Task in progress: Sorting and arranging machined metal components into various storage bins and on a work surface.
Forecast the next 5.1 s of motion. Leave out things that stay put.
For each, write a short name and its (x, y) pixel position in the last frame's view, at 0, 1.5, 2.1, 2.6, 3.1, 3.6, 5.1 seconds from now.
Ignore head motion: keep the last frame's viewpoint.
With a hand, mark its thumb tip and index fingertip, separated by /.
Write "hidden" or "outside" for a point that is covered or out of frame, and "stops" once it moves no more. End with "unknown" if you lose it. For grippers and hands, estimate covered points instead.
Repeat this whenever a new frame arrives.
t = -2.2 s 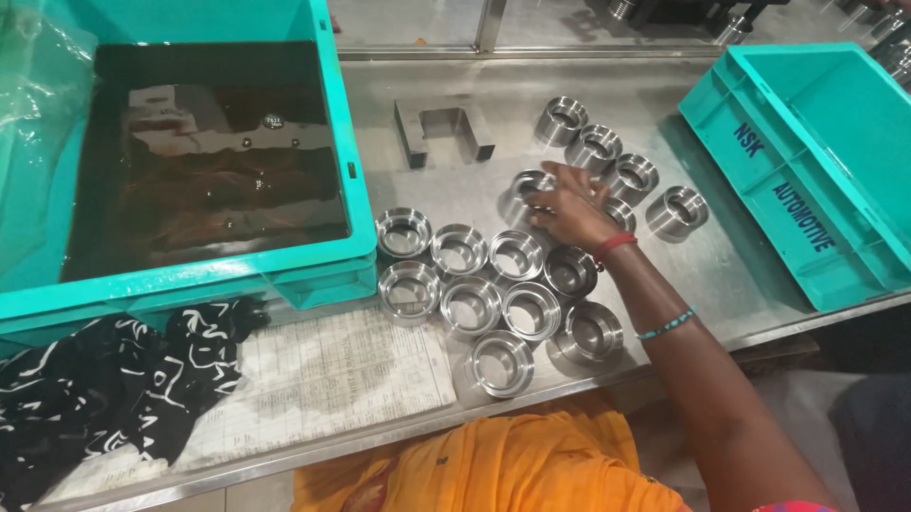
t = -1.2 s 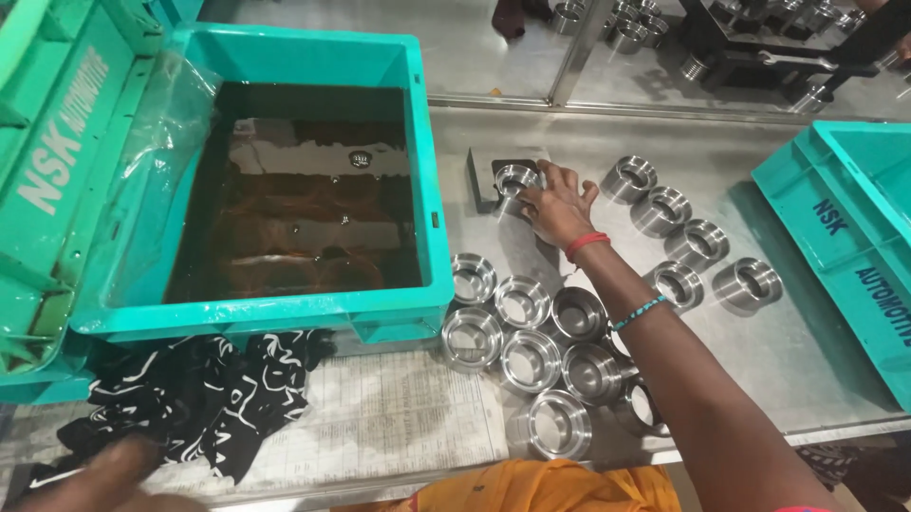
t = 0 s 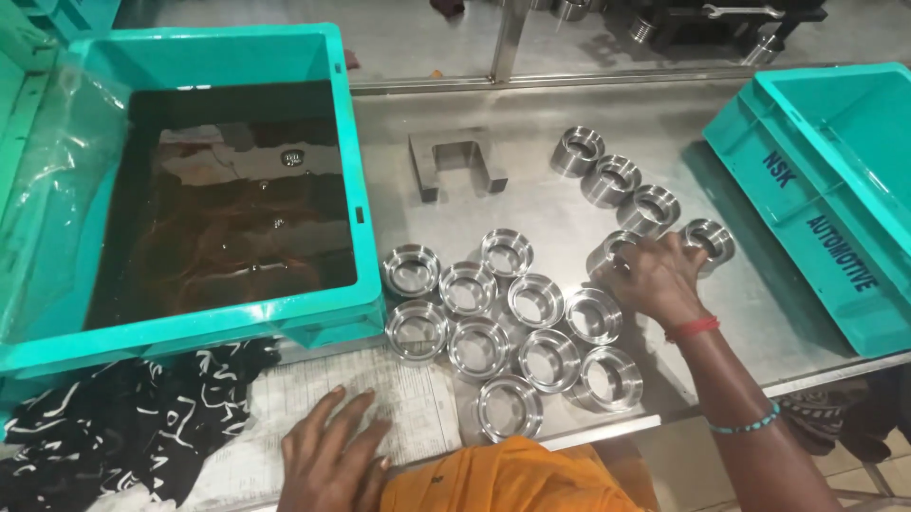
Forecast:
machined steel ring: (615, 257) (462, 170) (458, 174) (459, 194) (405, 401) (416, 389) (416, 389)
left hand: (380, 460)/(380, 420) (405, 446)/(398, 423) (402, 445)/(397, 420) (403, 446)/(396, 421) (410, 448)/(370, 395) (418, 451)/(406, 393) (468, 383)/(520, 366)
right hand: (596, 272)/(616, 258) (475, 200)/(470, 183) (439, 202)/(452, 183) (443, 219)/(457, 205) (425, 425)/(412, 389) (495, 318)/(485, 287) (595, 417)/(600, 380)

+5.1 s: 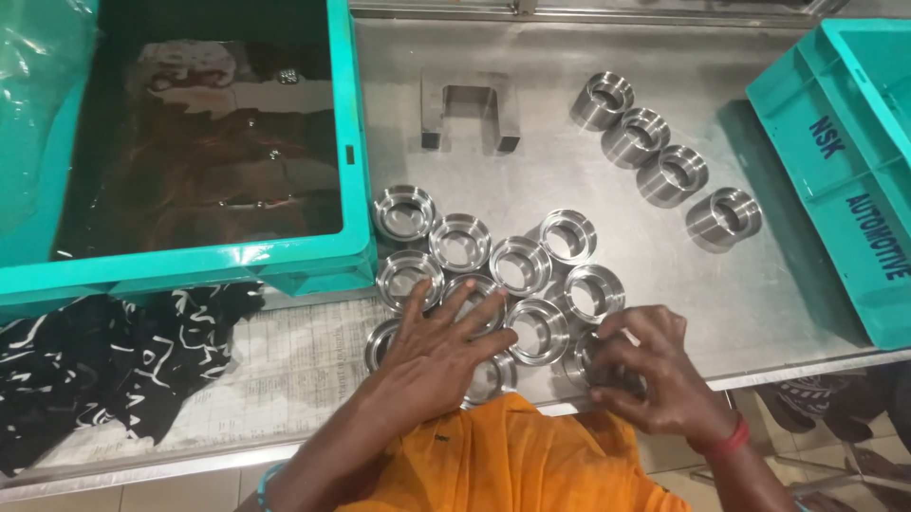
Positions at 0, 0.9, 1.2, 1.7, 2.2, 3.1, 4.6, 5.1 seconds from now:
machined steel ring: (567, 238) (567, 238) (567, 238) (567, 238) (567, 238) (601, 277) (592, 276) (592, 276)
machined steel ring: (672, 175) (672, 175) (672, 175) (672, 175) (672, 175) (672, 175) (471, 118) (466, 133)
machined steel ring: (598, 358) (599, 357) (595, 333) (592, 328) (548, 314) (540, 303) stops
machined steel ring: (535, 330) (535, 330) (535, 330) (550, 376) stops
left hand: (455, 352)/(512, 340) (484, 372)/(518, 366) (499, 378)/(515, 391) (497, 410)/(539, 404) (435, 368)/(439, 321) (433, 366)/(434, 324) stops
right hand: (586, 398)/(595, 359) (591, 407)/(587, 385) (595, 380)/(587, 361) (583, 357)/(577, 317) (527, 305)/(527, 286) (523, 288)/(519, 249) (480, 153)/(470, 135) (441, 162)/(460, 153)

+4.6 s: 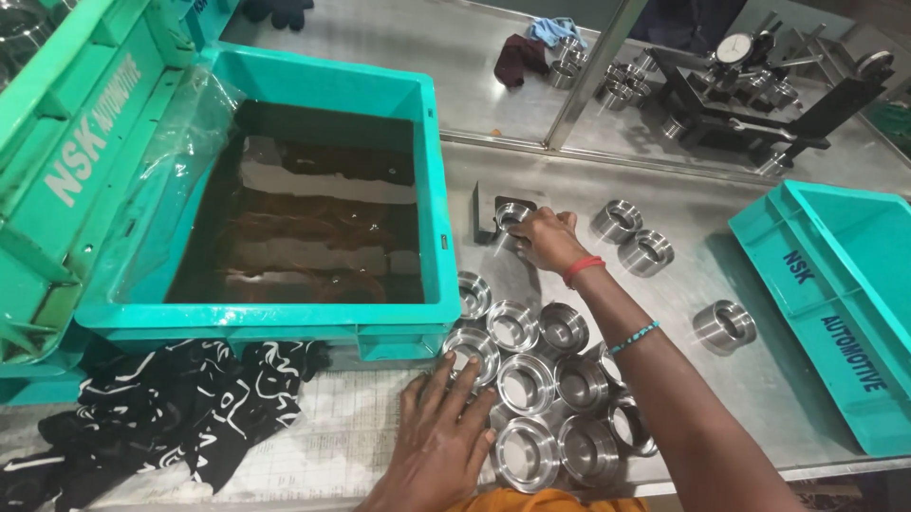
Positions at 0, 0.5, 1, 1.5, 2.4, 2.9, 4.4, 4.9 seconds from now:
machined steel ring: (615, 222) (615, 222) (615, 222) (615, 222) (615, 222) (615, 222) (595, 262) (609, 275)
machined steel ring: (645, 253) (645, 253) (645, 253) (645, 253) (514, 236) (516, 222) (508, 277) (508, 277)
machined steel ring: (512, 220) (510, 231) (599, 295) (607, 314) stops
right hand: (519, 249)/(511, 233) (488, 252)/(503, 247) (590, 304)/(600, 314) (638, 283)/(644, 256) (523, 257)/(518, 244) (510, 254)/(511, 241) (577, 264)/(590, 261) (540, 226)/(544, 196)

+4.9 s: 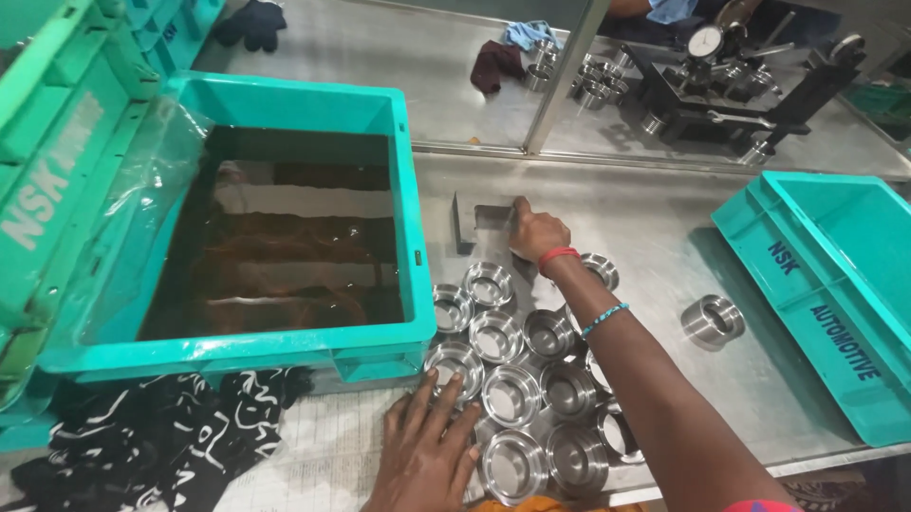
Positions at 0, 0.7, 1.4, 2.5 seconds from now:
U-shaped metal gauge block: (487, 222) (496, 199) stops
machined steel ring: (595, 274) (595, 274) (529, 249) (506, 210)
right hand: (518, 232)/(520, 201) (528, 221)/(547, 188) (536, 271)/(532, 259) (486, 242)/(500, 222)

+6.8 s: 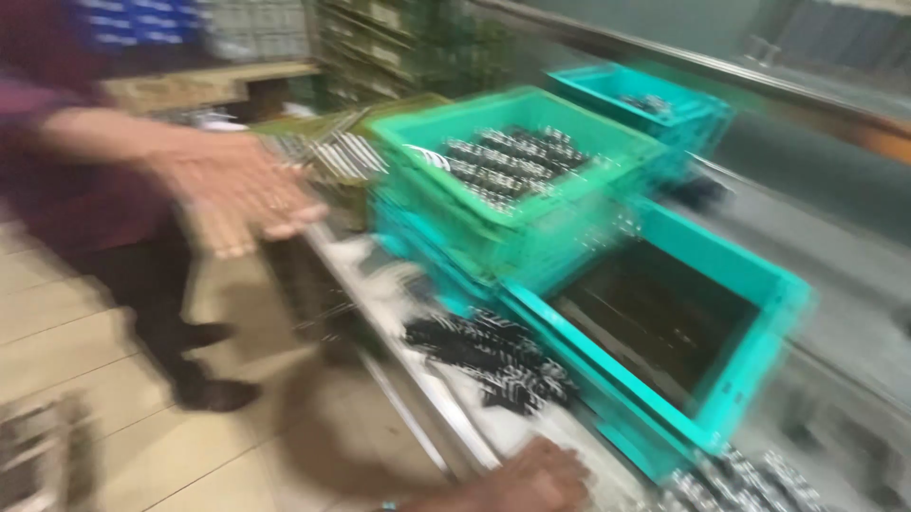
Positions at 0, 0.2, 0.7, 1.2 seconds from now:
machined steel ring: hidden outside outside (894, 497)
left hand: (573, 511)/(577, 494) outside/(597, 511) outside/(602, 509) outside
right hand: outside outside outside outside/(877, 511)

